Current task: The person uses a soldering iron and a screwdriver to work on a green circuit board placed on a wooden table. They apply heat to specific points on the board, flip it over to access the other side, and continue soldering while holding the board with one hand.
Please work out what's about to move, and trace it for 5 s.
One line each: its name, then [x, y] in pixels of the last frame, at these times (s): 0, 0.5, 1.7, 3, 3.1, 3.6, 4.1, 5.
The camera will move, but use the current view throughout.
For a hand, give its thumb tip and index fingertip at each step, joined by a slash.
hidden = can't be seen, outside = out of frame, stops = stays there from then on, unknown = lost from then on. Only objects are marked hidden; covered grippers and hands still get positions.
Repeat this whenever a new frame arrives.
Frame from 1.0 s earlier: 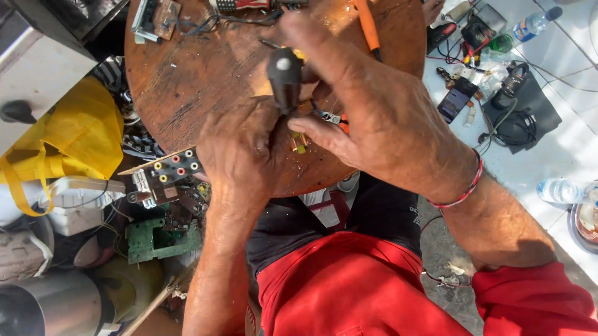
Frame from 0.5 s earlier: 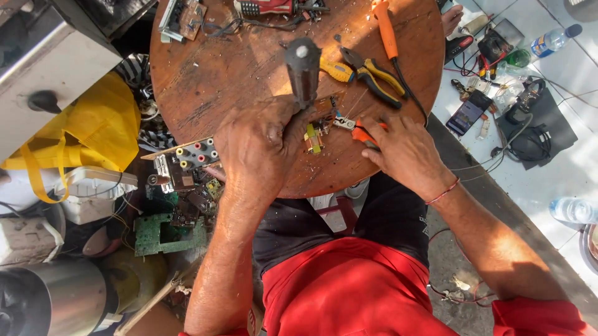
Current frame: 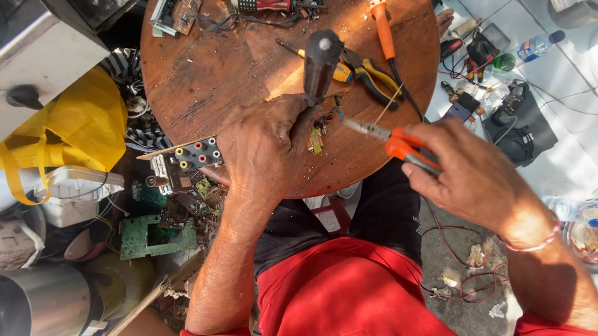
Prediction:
orange-handled long-nose pliers: [392, 141] [423, 122] [407, 220] [359, 129] [355, 129] [348, 129] [362, 144] [469, 69]
black-handled screwdriver: [319, 73] [312, 68] [268, 50] [286, 53] [287, 51] [287, 51] [281, 54] [309, 76]
brown circuit board with RCA jacks: [316, 129] [317, 129] [306, 121] [305, 126] [307, 127] [312, 127] [315, 125] [318, 128]
left hand: [314, 107]/[305, 116] [312, 109]/[302, 116] [304, 99]/[284, 106] [314, 143]/[321, 104] [315, 149]/[324, 101] [340, 148]/[324, 105] [318, 109]/[315, 110] [311, 110]/[293, 99]
right hand: [404, 173]/[402, 135] [444, 162]/[410, 139] [428, 263]/[406, 220] [370, 190]/[343, 137] [365, 188]/[341, 138] [353, 185]/[346, 141] [374, 196]/[355, 147] [470, 124]/[511, 28]

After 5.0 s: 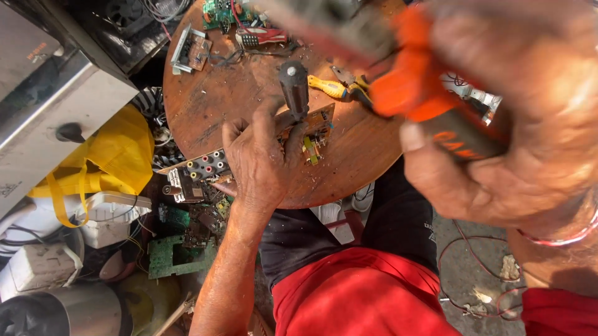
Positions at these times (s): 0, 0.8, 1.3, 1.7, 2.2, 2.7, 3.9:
orange-handled long-nose pliers: [402, 70] [334, 88] [332, 102] [333, 131] [347, 136] [335, 148] [350, 169]
black-handled screwdriver: [295, 91] [303, 111] [304, 127] [306, 114] [307, 125] hidden [310, 168]
brown circuit board with RCA jacks: [308, 135] [313, 142] [313, 146] [205, 180] [202, 189] [207, 187] [222, 189]
left hand: [301, 120]/[283, 112] [302, 124]/[292, 148] [309, 132]/[298, 149] [304, 135]/[303, 144] [300, 160]/[293, 142] [298, 152]/[294, 162] [303, 164]/[312, 151]
right hand: [416, 115]/[424, 35] [397, 100]/[361, 48] [378, 63]/[342, 47] [355, 92]/[354, 55] [371, 91]/[350, 76] [353, 112]/[353, 86] [365, 155]/[353, 129]

